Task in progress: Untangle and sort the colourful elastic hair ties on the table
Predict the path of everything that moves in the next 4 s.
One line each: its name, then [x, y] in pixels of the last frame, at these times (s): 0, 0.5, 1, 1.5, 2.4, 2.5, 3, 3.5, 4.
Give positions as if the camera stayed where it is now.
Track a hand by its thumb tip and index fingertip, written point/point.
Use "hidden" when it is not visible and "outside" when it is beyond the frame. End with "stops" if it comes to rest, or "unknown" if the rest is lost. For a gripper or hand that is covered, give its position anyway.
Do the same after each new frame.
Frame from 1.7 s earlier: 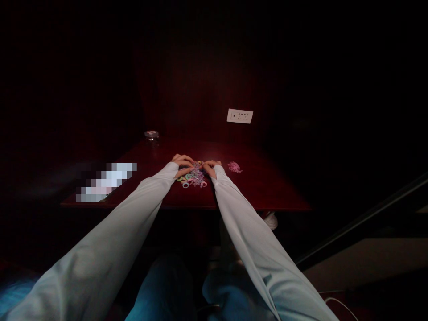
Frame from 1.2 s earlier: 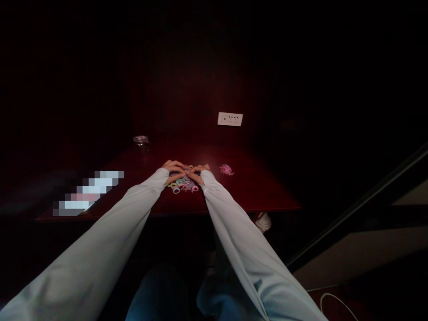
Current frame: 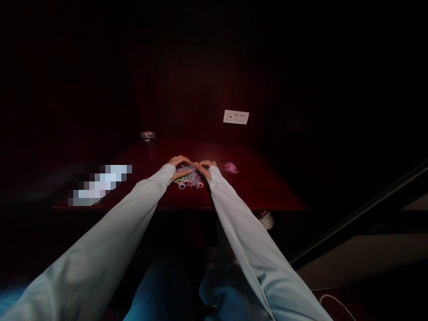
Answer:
pink hair tie: [195, 164] [196, 164] [213, 157] [233, 165] hidden hidden hidden hidden hidden
left hand: [192, 170]/[191, 166] [192, 169]/[189, 171] [191, 169]/[189, 170] [190, 169]/[188, 171] [189, 168]/[188, 170] [188, 168]/[189, 169] [194, 174]/[193, 172] stops
right hand: [194, 164]/[196, 169] [196, 164]/[197, 169] [213, 156]/[213, 161] [236, 162]/[234, 167] [209, 169]/[209, 170] [206, 171]/[206, 171] [198, 171]/[195, 167] [201, 169]/[198, 169] [205, 171]/[200, 178]

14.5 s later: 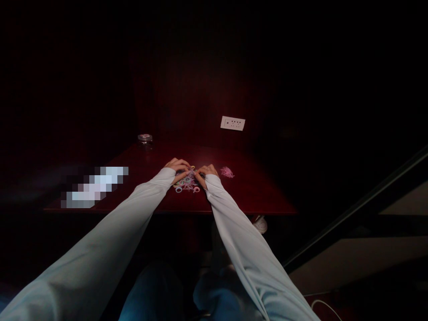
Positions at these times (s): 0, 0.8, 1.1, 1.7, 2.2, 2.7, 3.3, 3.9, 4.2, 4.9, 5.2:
left hand: [189, 171]/[188, 174] [189, 171]/[187, 174] [189, 171]/[187, 173] [189, 168]/[190, 170] [190, 171]/[188, 173] [190, 170]/[188, 173] [187, 168]/[186, 172] [183, 164]/[184, 167] [182, 162]/[182, 166] [186, 166]/[186, 170] [190, 170]/[189, 174]
right hand: [192, 173]/[193, 175] [192, 172]/[193, 174] [192, 171]/[193, 175] [192, 171]/[193, 174] [192, 172]/[192, 175] [191, 171]/[193, 175] [196, 168]/[195, 174] [199, 168]/[198, 174] [202, 167]/[201, 173] [200, 168]/[200, 173] [195, 170]/[195, 174]

